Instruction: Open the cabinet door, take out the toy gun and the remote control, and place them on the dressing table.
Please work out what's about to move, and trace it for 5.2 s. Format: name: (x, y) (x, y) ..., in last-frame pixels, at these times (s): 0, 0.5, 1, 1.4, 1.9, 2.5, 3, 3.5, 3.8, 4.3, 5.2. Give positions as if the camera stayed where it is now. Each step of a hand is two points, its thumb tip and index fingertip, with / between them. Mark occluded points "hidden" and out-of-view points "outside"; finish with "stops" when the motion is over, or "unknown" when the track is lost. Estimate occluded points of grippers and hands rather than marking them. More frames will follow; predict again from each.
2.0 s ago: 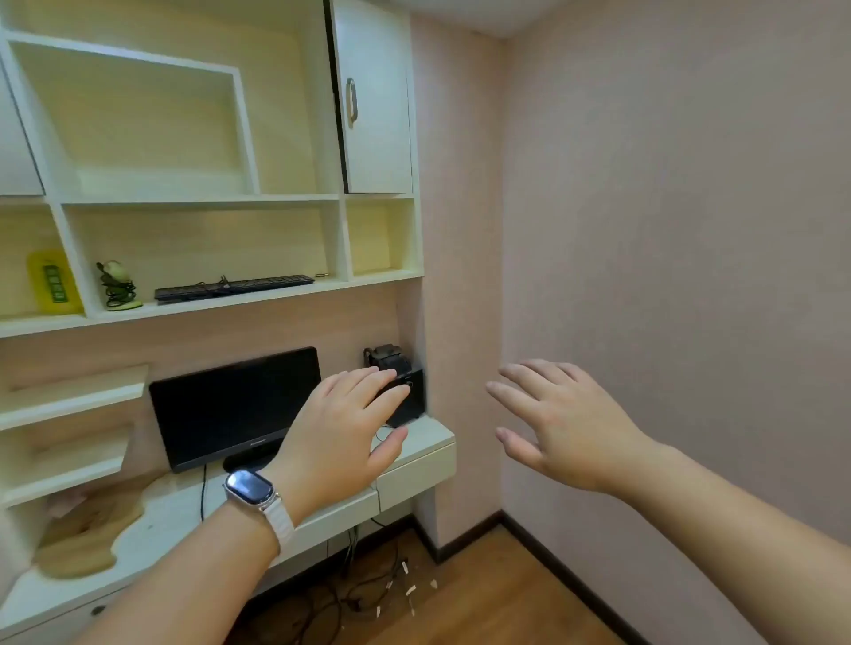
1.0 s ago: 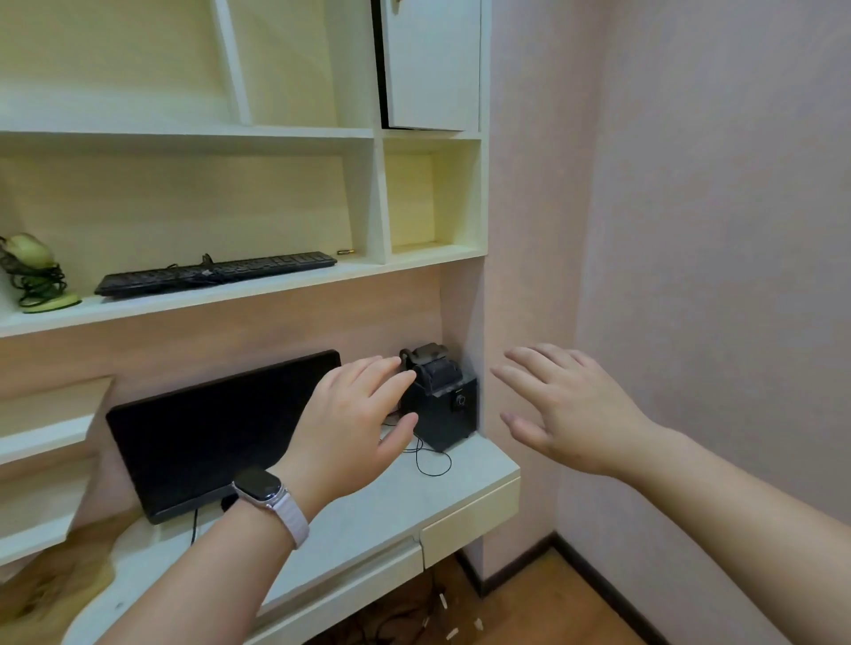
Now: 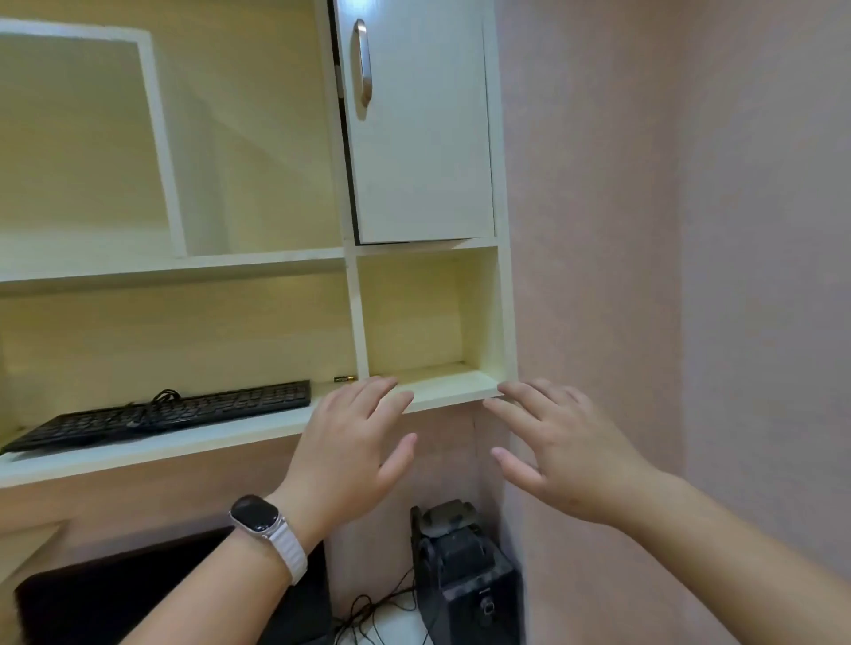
white cabinet door with handle: (419, 120) (419, 120) (419, 120) (386, 130) (409, 112) (512, 85) (539, 86) (566, 97) stops
white and purple toy gun: hidden hidden hidden hidden hidden (427, 196) (427, 196) (427, 196) (427, 196) (438, 188) (414, 144)
left hand: (407, 435)/(400, 402) (370, 314)/(367, 291) (357, 272)/(355, 245) (360, 278)/(360, 252) (359, 279)/(358, 256) (429, 286)/(432, 258) (419, 292)/(419, 257) (421, 245)/(420, 226) (434, 190)/(429, 153) (443, 203)/(438, 177) (426, 165)/(399, 117)
right hand: (498, 449)/(496, 408) (418, 317)/(423, 288) (377, 240)/(370, 217) (373, 246)/(362, 220) (390, 232)/(386, 210) (539, 207)/(542, 191) (574, 210)/(585, 196) (478, 240)/(493, 236) (444, 217)/(448, 209) (444, 217)/(445, 213) (469, 221)/(471, 203)

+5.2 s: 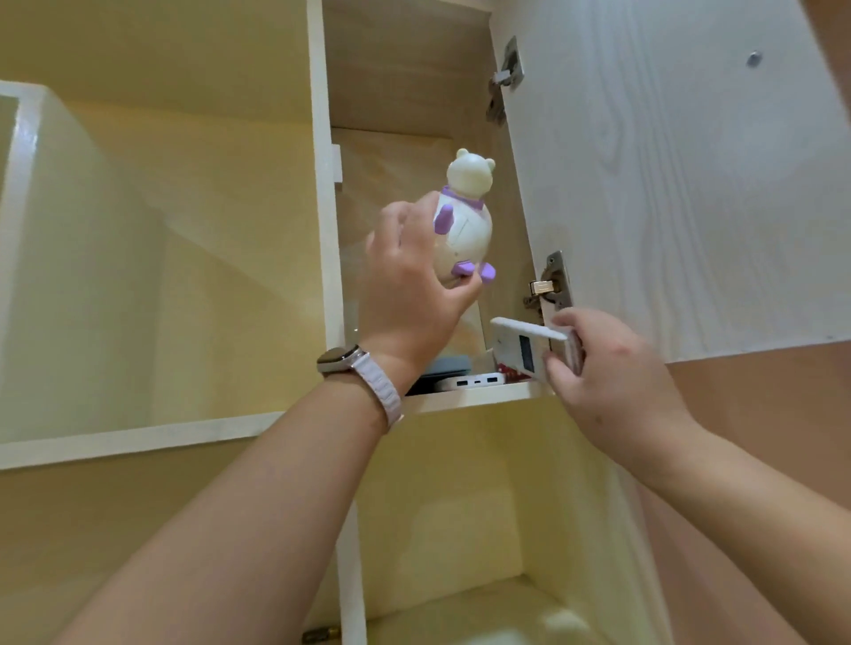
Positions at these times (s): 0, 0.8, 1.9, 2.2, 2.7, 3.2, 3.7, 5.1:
white and purple toy gun: (456, 233) (395, 289) hidden hidden hidden hidden hidden hidden
white remote with black label: (532, 350) (557, 441) hidden hidden hidden hidden hidden hidden
left hand: (476, 264)/(431, 194) (415, 343)/(336, 259) unknown
right hand: (552, 353)/(550, 323) (552, 490)/(532, 444) unknown

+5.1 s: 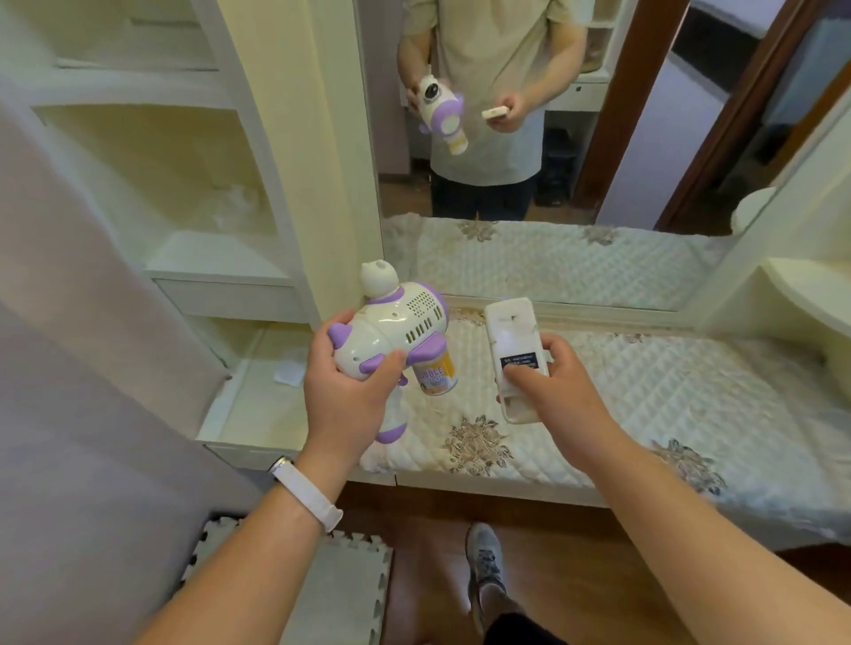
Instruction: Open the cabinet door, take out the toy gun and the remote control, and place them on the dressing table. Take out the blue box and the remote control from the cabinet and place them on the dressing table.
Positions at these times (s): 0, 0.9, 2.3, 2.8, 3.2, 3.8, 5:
white and purple toy gun: (391, 332) (403, 308) (397, 322) (398, 322) (398, 322) (398, 322) hidden
white remote with black label: (519, 359) (480, 325) (453, 334) (453, 334) (453, 334) (453, 334) hidden
left hand: (400, 355)/(364, 320) (414, 304)/(393, 293) (400, 328)/(387, 315) (412, 346)/(390, 328) (418, 412)/(392, 389) outside unknown
right hand: (507, 368)/(516, 344) (476, 323)/(479, 313) (465, 328)/(471, 324) (468, 325)/(462, 321) (455, 367)/(439, 355) outside unknown

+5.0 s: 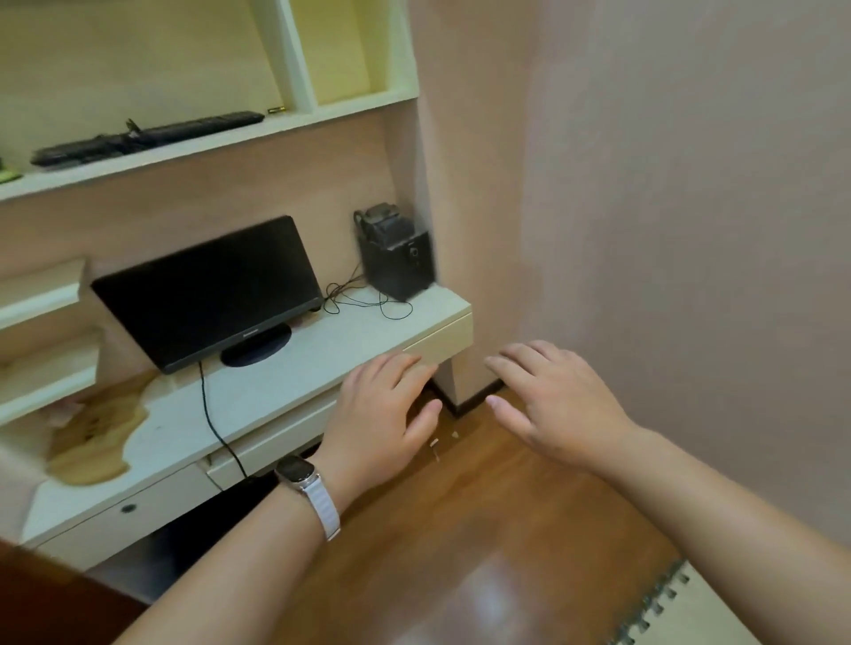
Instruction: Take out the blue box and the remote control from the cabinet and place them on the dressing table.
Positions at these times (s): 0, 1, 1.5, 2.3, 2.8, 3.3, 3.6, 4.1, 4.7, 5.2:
left hand: (435, 399)/(432, 365) (383, 248)/(377, 233) (331, 182)/(327, 165) (339, 22)/(330, 0) outside outside outside outside outside outside
right hand: (492, 397)/(494, 365) (423, 237)/(422, 225) (365, 170)/(370, 160) (368, 19)/(367, 7) outside outside outside outside outside outside

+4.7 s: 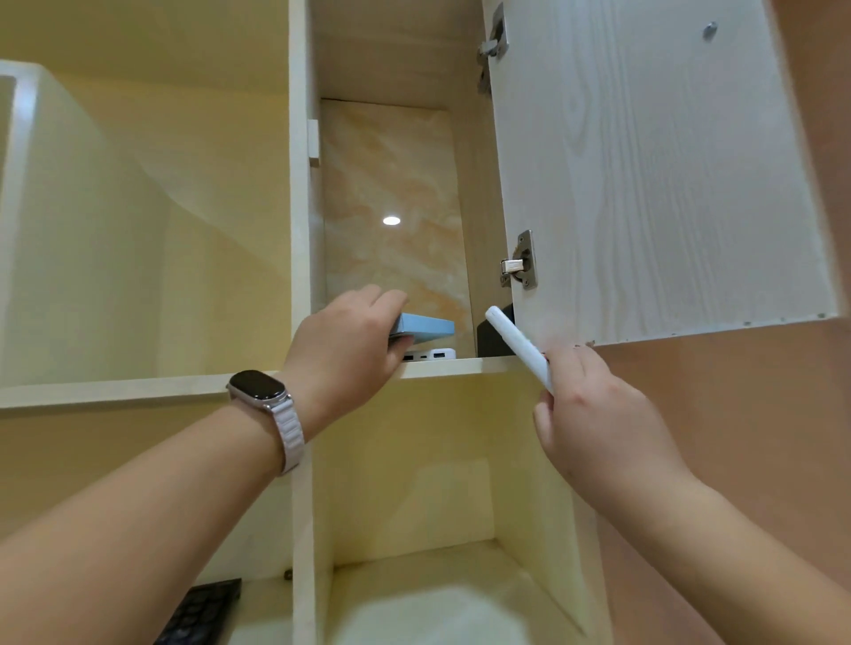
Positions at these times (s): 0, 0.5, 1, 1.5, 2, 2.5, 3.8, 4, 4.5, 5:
light blue box: (420, 327) (433, 317) (417, 430) outside hidden hidden hidden hidden hidden hidden
white remote with red button face: (523, 348) (531, 409) (538, 527) outside hidden hidden hidden hidden hidden hidden
left hand: (405, 333)/(397, 311) (399, 350)/(384, 335) (376, 492)/(360, 457) outside unknown
right hand: (563, 420)/(558, 386) (548, 451)/(555, 437) (549, 584)/(541, 558) outside unknown

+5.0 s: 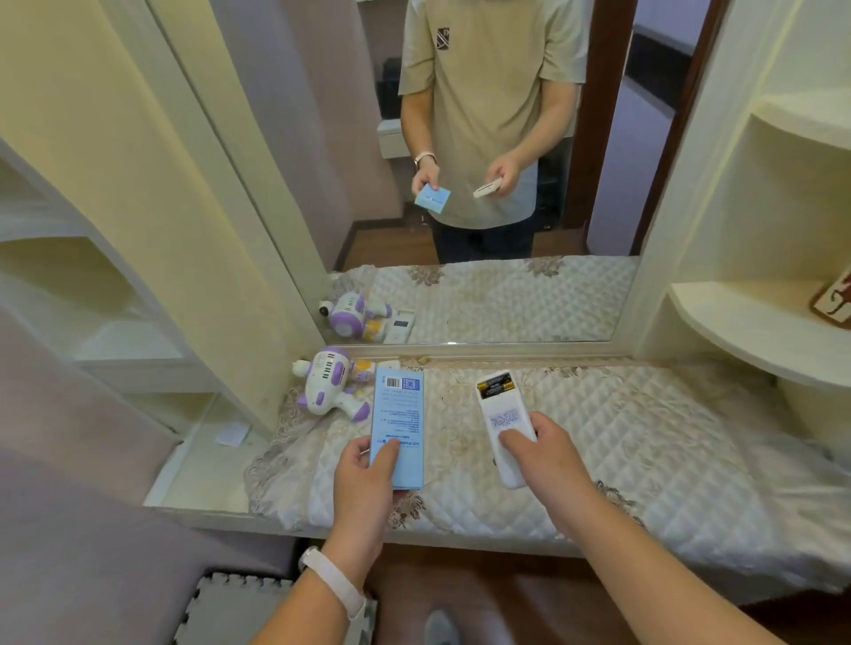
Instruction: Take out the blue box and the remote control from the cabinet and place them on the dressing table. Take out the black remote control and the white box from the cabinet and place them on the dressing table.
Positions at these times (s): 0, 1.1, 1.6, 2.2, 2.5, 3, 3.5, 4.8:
light blue box: (398, 427) (425, 383) (423, 379) (423, 383) (423, 383) (423, 383) hidden hidden
white remote with red button face: (508, 427) (463, 389) (459, 389) (461, 384) (461, 384) (461, 384) hidden hidden
left hand: (393, 441)/(388, 438) (417, 392)/(412, 386) (420, 391)/(412, 380) (432, 397)/(413, 386) (428, 426)/(399, 415) outside unknown
right hand: (505, 433)/(497, 424) (455, 388)/(460, 383) (460, 388)/(465, 384) (479, 382)/(475, 367) (465, 407)/(456, 395) (332, 610)/(302, 576) unknown

